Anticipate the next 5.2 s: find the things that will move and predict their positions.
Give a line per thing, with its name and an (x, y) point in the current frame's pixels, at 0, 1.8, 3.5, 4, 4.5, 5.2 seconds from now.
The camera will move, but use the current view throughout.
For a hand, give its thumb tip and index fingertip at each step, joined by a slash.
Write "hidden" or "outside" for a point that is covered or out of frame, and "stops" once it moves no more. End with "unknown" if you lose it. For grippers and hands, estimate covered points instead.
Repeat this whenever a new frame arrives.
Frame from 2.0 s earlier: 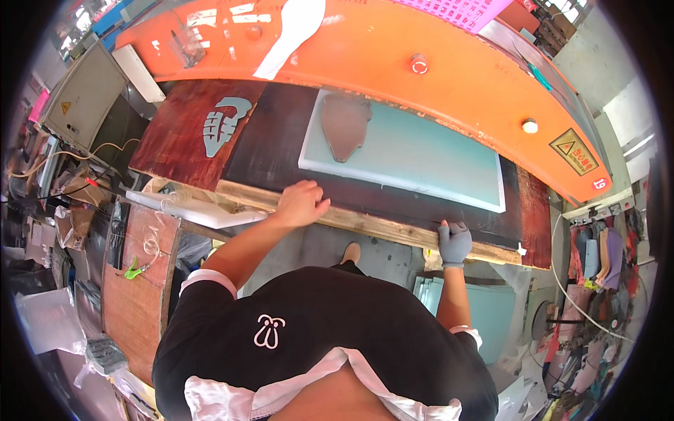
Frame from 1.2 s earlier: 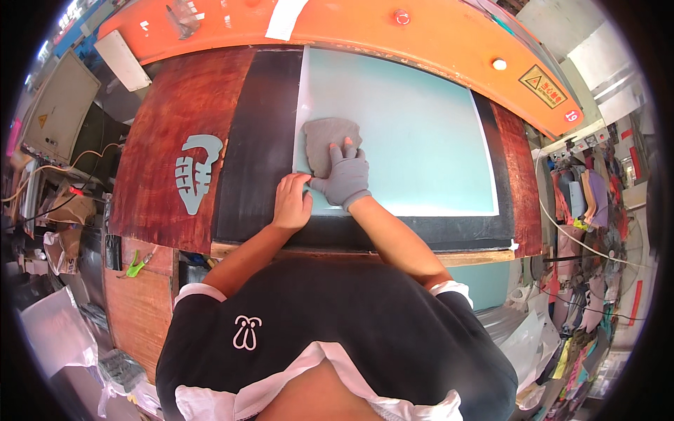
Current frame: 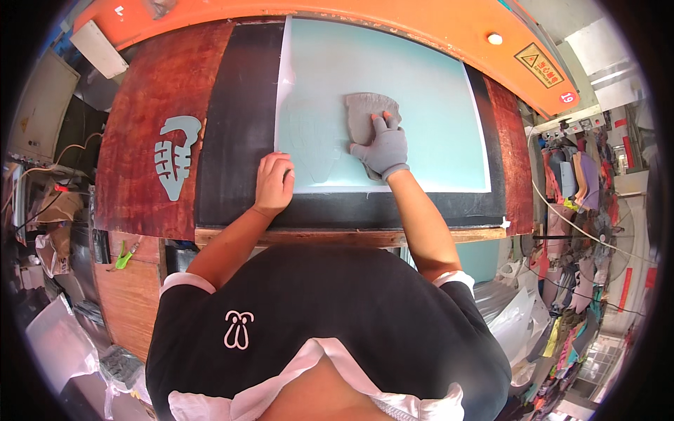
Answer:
grey-brown metal cutting die: (371, 124) hidden (367, 289) stops
wooden sliding table with black cutting board: (332, 126) (334, 167) (290, 231) (322, 239) stops
left hand: (291, 172)/(291, 167) (301, 185)/(297, 190) (329, 335)/(322, 336) (346, 327)/(345, 323) (343, 322)/(345, 318) (335, 328)/(340, 321)
right hand: (353, 149)/(378, 118) (488, 157)/(483, 149) (418, 310)/(432, 292) (424, 318)/(426, 319) (424, 321)/(426, 323) (418, 328)/(420, 326)

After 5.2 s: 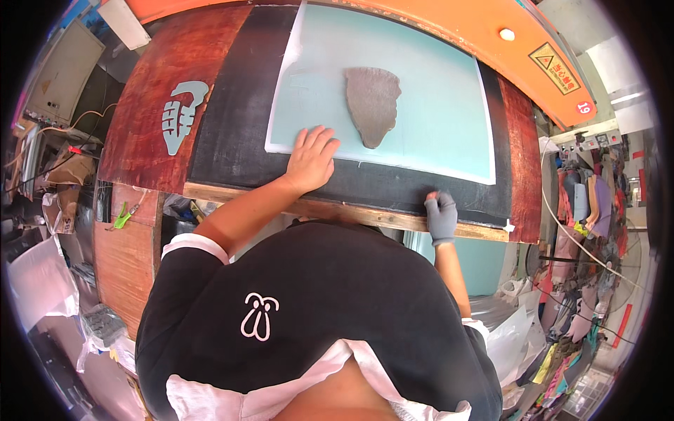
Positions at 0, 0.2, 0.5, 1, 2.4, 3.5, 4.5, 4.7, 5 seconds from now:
grey-brown metal cutting die: (372, 102) (372, 102) (372, 98) (396, 97) (447, 112) (428, 115) (439, 96) (432, 99) (427, 105)
left hand: (328, 161)/(336, 143) (333, 164)/(343, 147) (355, 168)/(366, 154) (350, 167)/(363, 154) (347, 165)/(357, 158) (343, 166)/(354, 162) (343, 166)/(353, 162) (343, 166)/(351, 164) (344, 166)/(349, 167)
right hand: (427, 196)/(430, 198) (411, 163)/(423, 152) (350, 125)/(378, 98) (394, 97)/(405, 85) (443, 116)/(449, 102) (429, 164)/(452, 146) (443, 121)/(457, 110) (431, 133)/(445, 118) (418, 147)/(439, 131)

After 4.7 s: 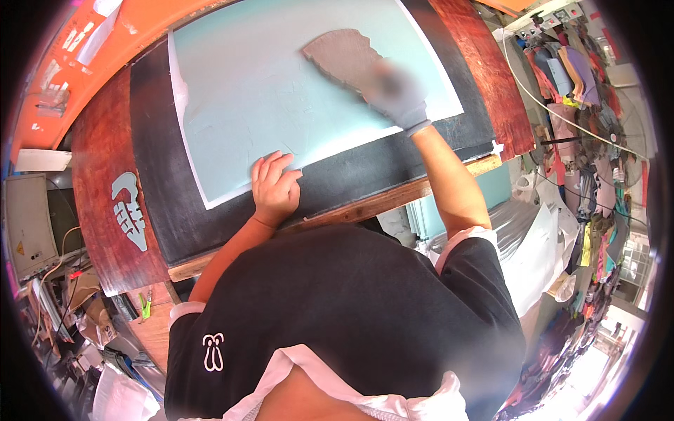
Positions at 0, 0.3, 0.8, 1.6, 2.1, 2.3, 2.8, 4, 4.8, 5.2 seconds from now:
grey-brown metal cutting die: (345, 61) (341, 72) (342, 70) (349, 79) (349, 79) (343, 74) (334, 54) (309, 58) stops
wooden sliding table with black cutting board: (276, 113) (276, 113) (276, 113) (283, 101) (288, 100) (288, 102) (279, 102) (302, 115) (347, 159) (339, 155)
left hand: (289, 179)/(295, 174) (290, 179)/(295, 179) (292, 177)/(297, 175) (304, 195)/(298, 195) (301, 195)/(292, 200) (304, 199)/(295, 202) (305, 198)/(298, 203) (291, 190)/(284, 197) (266, 212)/(260, 221) (275, 206)/(267, 211)
right hand: (365, 94)/(375, 69) (359, 116)/(373, 88) (374, 110)/(387, 89) (382, 158)/(389, 160) (370, 141)/(380, 132) (343, 104)/(369, 69) (346, 92)/(364, 62) (383, 149)/(390, 150) (419, 167)/(419, 163) (404, 163)/(408, 160)

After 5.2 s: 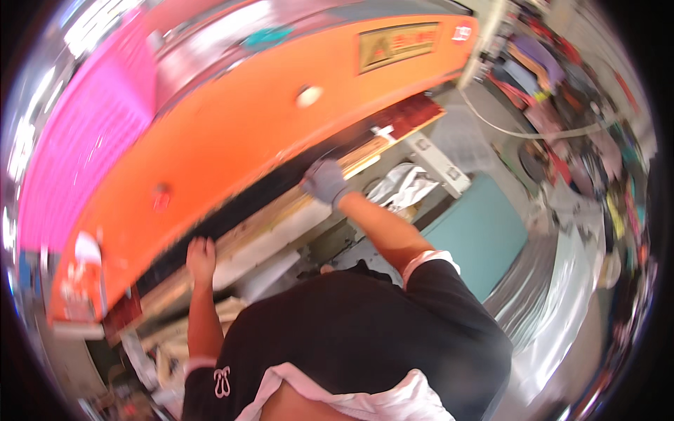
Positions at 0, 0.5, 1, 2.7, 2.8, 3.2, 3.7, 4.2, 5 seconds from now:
grey-brown metal cutting die: (270, 147) (270, 147) (284, 214) (348, 203) stops
wooden sliding table with black cutting board: (263, 200) (237, 241) (260, 302) (282, 290) (282, 290) (282, 290) (271, 287) (290, 307) (313, 298)
left hand: (208, 240)/(205, 246) (246, 300)/(242, 305) (300, 372)/(295, 377) (311, 345)/(302, 329) (310, 345)/(301, 330) (311, 355)/(303, 340) (299, 389)/(297, 386) (319, 371)/(310, 380) (288, 359)/(285, 367)
right hand: (301, 182)/(310, 181) (353, 232)/(359, 230) (291, 278)/(296, 238) (396, 198)/(401, 184) (410, 201)/(411, 193) (421, 281)/(424, 274) (416, 304)/(420, 300) (400, 293)/(403, 289) (382, 294)/(387, 290)

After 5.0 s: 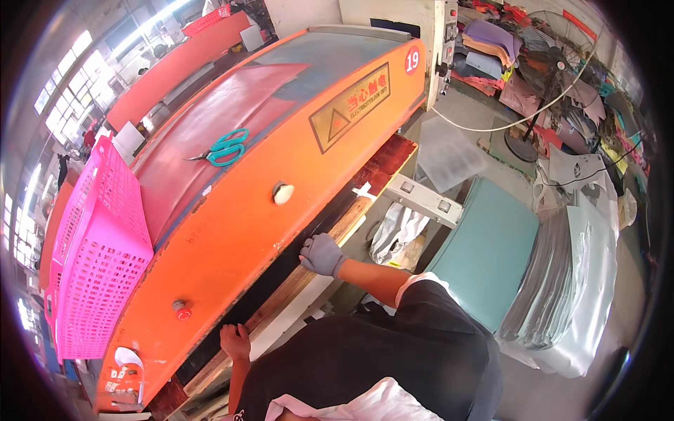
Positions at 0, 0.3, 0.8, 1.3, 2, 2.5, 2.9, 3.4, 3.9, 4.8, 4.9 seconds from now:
grey-brown metal cutting die: (297, 207) (297, 207) (297, 207) (360, 204) hidden hidden (460, 218) stops
wooden sliding table with black cutting board: (272, 284) (273, 271) (275, 319) (245, 349) (303, 312) stops
teal slotted cut-out piece: hidden hidden hidden hidden hidden hidden hidden hidden (392, 268) (194, 316) (195, 315)
left hand: (239, 325)/(237, 333) (236, 320)/(234, 329) (302, 370)/(298, 375) (350, 378)/(349, 379) (359, 393)/(356, 392) (364, 398)/(363, 399) (368, 391)/(360, 389) (404, 301)/(387, 279) (383, 280)/(376, 277) (162, 316)/(169, 301) (165, 317)/(173, 303)
right hand: (302, 259)/(309, 257) (304, 258)/(310, 255) (376, 297)/(380, 294) (366, 251)/(363, 218) (374, 247)/(359, 217) (443, 225)/(432, 206) (430, 254)/(427, 238) (413, 257)/(412, 255) (412, 256)/(399, 257) (414, 254)/(405, 252) (415, 253)/(406, 251)

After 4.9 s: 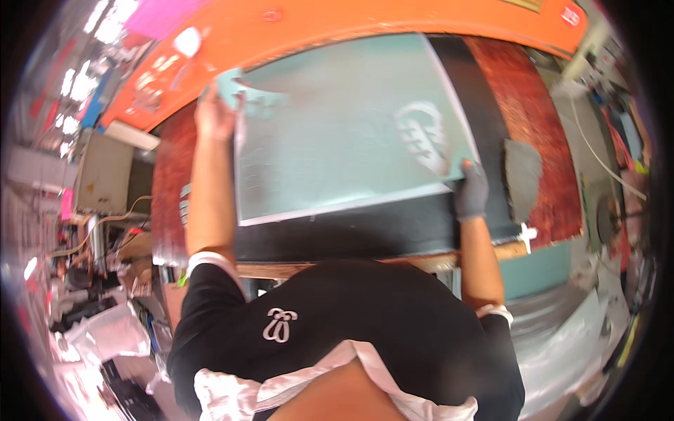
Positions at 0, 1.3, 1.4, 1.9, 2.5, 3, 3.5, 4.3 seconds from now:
teal slotted cut-out piece: (240, 91) (355, 142) (358, 144) (357, 142) (360, 144) (243, 65) (307, 119) (321, 143)
teal slotted cut-out piece: hidden hidden hidden hidden (371, 159) (256, 74) (310, 126) (325, 146)
left hand: (211, 82)/(226, 73) (379, 177)/(380, 166) (380, 183)/(379, 167) (376, 177)/(376, 160) (364, 150)/(362, 144) (203, 48)/(209, 50) (305, 153)/(308, 139) (305, 218)/(309, 207)
right hand: (465, 161)/(459, 156) (419, 174)/(410, 171) (398, 176)/(389, 175) (390, 170)/(379, 175) (391, 171)/(380, 171) (398, 177)/(386, 182) (397, 176)/(384, 182) (349, 170)/(347, 154)

